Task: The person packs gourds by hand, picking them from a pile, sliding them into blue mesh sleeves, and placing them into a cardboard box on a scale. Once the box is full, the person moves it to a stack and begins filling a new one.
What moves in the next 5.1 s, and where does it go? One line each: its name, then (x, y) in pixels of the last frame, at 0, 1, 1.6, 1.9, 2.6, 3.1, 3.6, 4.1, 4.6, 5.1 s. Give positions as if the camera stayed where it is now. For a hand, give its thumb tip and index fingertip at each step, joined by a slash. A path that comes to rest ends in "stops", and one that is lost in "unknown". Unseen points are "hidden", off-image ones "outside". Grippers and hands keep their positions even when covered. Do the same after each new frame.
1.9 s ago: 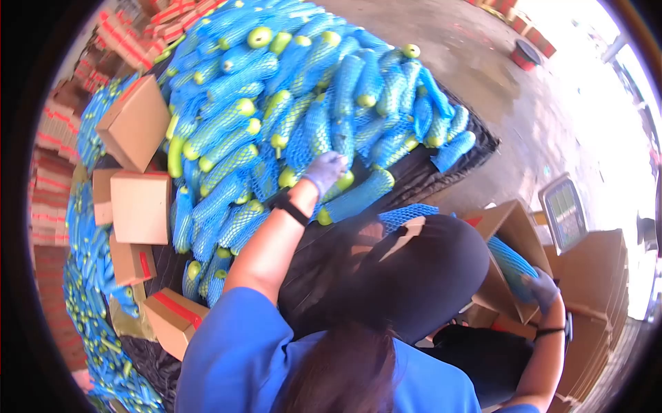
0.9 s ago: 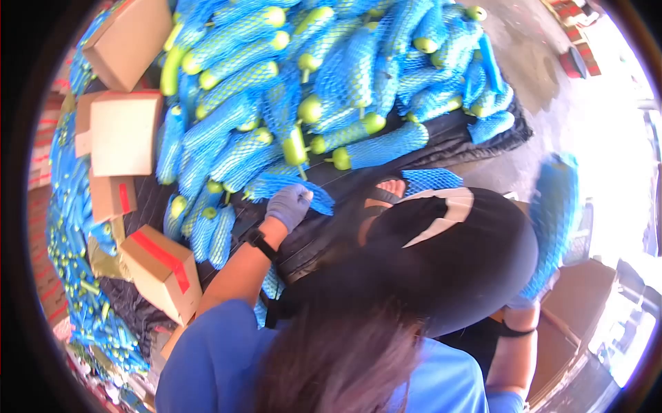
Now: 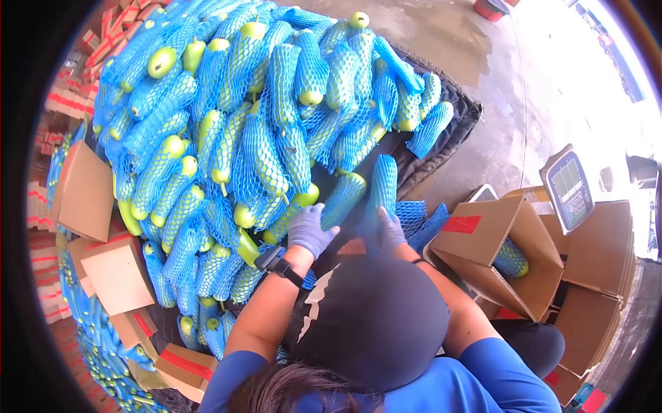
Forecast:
open cardboard box with red tape: (496, 253) (496, 253) (496, 253) (496, 253) (504, 253) (499, 254) (520, 271) (519, 268) (505, 258) (511, 263)
gourd fully covered in blue mesh: (382, 196) (406, 234) stops
green gourd in blue mesh: (283, 85) (283, 85) (301, 57) (466, 140) (491, 252) (499, 270) stops
left hand: (337, 230)/(320, 204) (328, 110)/(307, 72) (234, 73)/(254, 77) (399, 78)/(416, 93) (453, 225)/(460, 217) (451, 221)/(460, 212) (510, 225)/(476, 226) (501, 227)/(466, 233) (459, 212)/(450, 208) (468, 212)/(458, 206)
right hand: (376, 207)/(374, 209) (393, 227)/(390, 224) (392, 237)/(391, 222) (528, 251)/(589, 215) (500, 281)/(505, 254) (525, 283)/(526, 261) (551, 292)/(554, 288) (556, 289)/(558, 284) (533, 296)/(528, 301) (544, 281)/(533, 286)

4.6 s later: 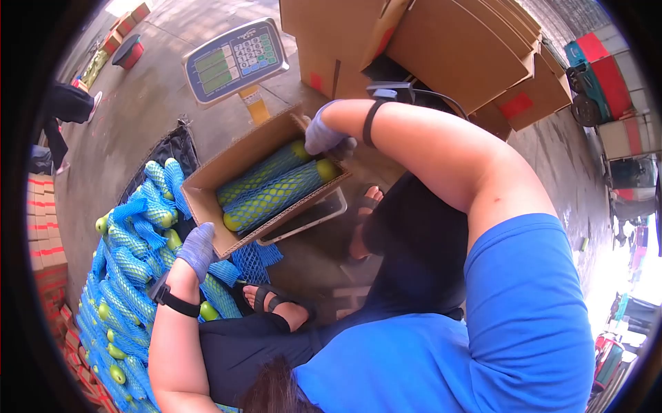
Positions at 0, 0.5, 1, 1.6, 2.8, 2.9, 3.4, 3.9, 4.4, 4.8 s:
green gourd in blue mesh: (279, 196) (279, 196) (279, 196) (279, 196) (257, 203) (259, 203) (267, 209) (274, 199) stops
left hand: (210, 226)/(215, 224) (199, 231)/(206, 225) (206, 224)/(221, 225) (213, 217)/(221, 220) (226, 237)/(229, 238) (227, 240)/(228, 238) (228, 237)/(231, 237) (221, 233)/(228, 240) (223, 233)/(228, 237) (225, 231)/(227, 231)
right hand: (319, 155)/(333, 155) (302, 135)/(308, 151) (303, 99)/(297, 129) (308, 115)/(311, 124) (297, 176)/(274, 167) (298, 176)/(275, 168) (298, 185)/(278, 178) (317, 154)/(312, 147) (328, 168)/(319, 159) (312, 170)/(306, 162)

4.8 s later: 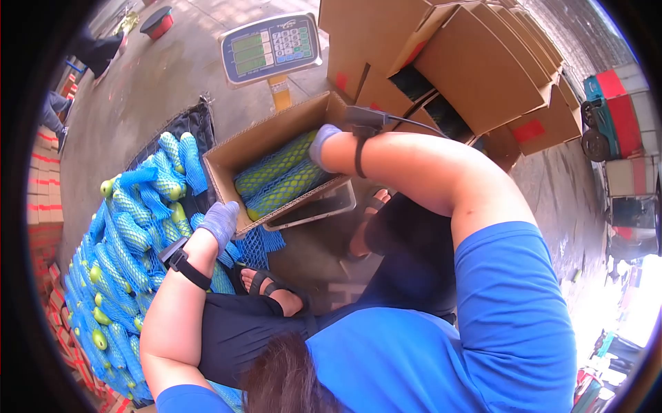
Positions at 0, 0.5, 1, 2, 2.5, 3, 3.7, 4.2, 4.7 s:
open cardboard box with red tape: (281, 163) (285, 164) (268, 185) (268, 185) (268, 185) (268, 185) (281, 167) (287, 165) (290, 165)
green gourd in blue mesh: (290, 188) (289, 185) (266, 176) (260, 134) (259, 118) (250, 105) (256, 157) (284, 194) (298, 189)
left hand: (235, 210)/(237, 210) (232, 204)/(236, 205) (246, 188)/(197, 149) (289, 149)/(250, 124) (278, 133)/(243, 109) (288, 114)/(240, 90) (226, 187)/(196, 164) (219, 215)/(218, 207) (221, 204)/(217, 195)
right hand: (331, 163)/(326, 155) (328, 163)/(320, 151) (298, 169)/(282, 146) (251, 97)/(262, 99) (245, 90)/(273, 100) (252, 66)/(266, 85) (291, 167)/(260, 144) (308, 191)/(289, 173) (341, 163)/(335, 153)

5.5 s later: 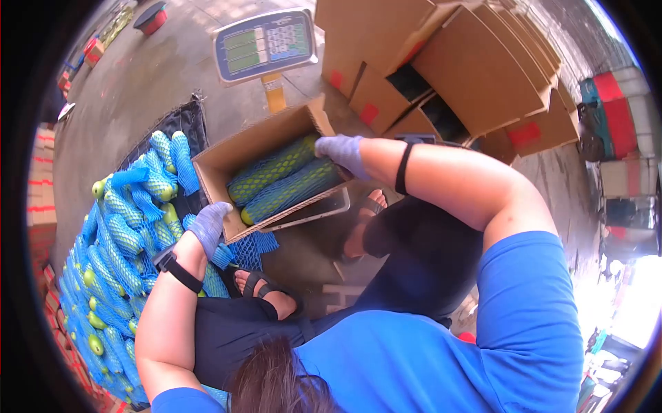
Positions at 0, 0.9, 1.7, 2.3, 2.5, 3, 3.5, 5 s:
open cardboard box with red tape: (271, 170) (251, 153) (509, 146) (518, 144) (515, 149) (515, 149) hidden hidden
left hand: (228, 205)/(231, 205) (185, 179)/(182, 180) (473, 112)/(456, 112) (547, 193)/(539, 183) (568, 185)/(556, 170) unknown
right hand: (313, 149)/(318, 155) (296, 128)/(296, 112) (571, 166)/(570, 161) (566, 124)/(563, 119) (581, 116)/(581, 112) (564, 233)/(566, 217) (130, 276)/(124, 262) (156, 231)/(146, 228)

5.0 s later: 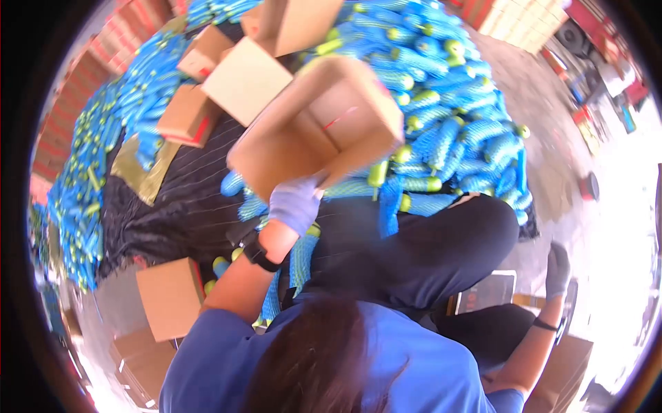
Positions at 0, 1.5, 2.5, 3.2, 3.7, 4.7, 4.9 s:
open cardboard box with red tape: (316, 129) (504, 312) (515, 320) (521, 317) (518, 321) (519, 304) (519, 306)
green gourd in blue mesh: (426, 203) (440, 200) (255, 261) (268, 256) (268, 256) hidden hidden
green gourd in blue mesh: (279, 211) (279, 211) (279, 211) (284, 214) (293, 230) (312, 232) (323, 226)
left hand: (322, 191)/(322, 178) (429, 211)/(429, 202) (266, 275)/(242, 262) (283, 215)/(272, 194) (302, 228)/(299, 212) (315, 215)/(317, 217) (333, 211)/(333, 204)
right hand: (551, 254)/(552, 244) (517, 346)/(516, 341) (529, 339)/(527, 334) (529, 338)/(528, 339) (528, 340)/(527, 339) (528, 338)/(528, 340) (539, 336)/(544, 334)

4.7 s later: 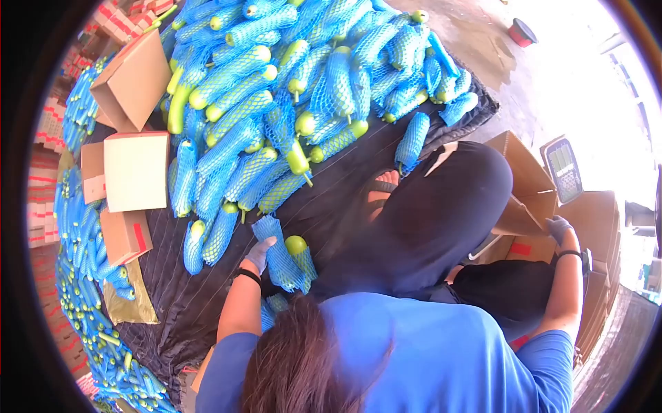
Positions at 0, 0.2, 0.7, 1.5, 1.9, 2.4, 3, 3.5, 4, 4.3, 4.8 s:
open cardboard box with red tape: (519, 186) (520, 189) (495, 198) (495, 198) (495, 198) (495, 198) (508, 184) (513, 171) stops
green gourd in blue mesh: (279, 255) (281, 248) (483, 85) (508, 149) (513, 165) (513, 165) (513, 165) (513, 165) (513, 165) hidden hidden
green gourd in blue mesh: (340, 83) (340, 83) (340, 83) (335, 72) (440, 39) (556, 143) (469, 192) (509, 187) stops
green gourd in blue mesh: (374, 43) (374, 43) (374, 43) (374, 43) (374, 43) (374, 43) (374, 43) (374, 43) (420, 43) (545, 136) (503, 173)
left hand: (269, 241)/(275, 237) (278, 231)/(277, 220) (530, 135)/(528, 81) (338, 68)/(342, 78) (446, 42)/(449, 39) (522, 139)/(509, 126) (508, 159)/(502, 163) (439, 82)/(426, 64) (420, 57)/(416, 63) (523, 147)/(526, 148) (402, 141)/(388, 137)
right hand: (547, 221)/(548, 221) (557, 216)/(561, 209) (491, 151)/(512, 78) (486, 193)/(489, 179) (525, 134)/(524, 114) (557, 166)/(559, 140) (483, 209)/(486, 186) (519, 180)/(517, 167) (537, 158)/(530, 151) (547, 142)/(536, 126) (510, 186)/(513, 169)

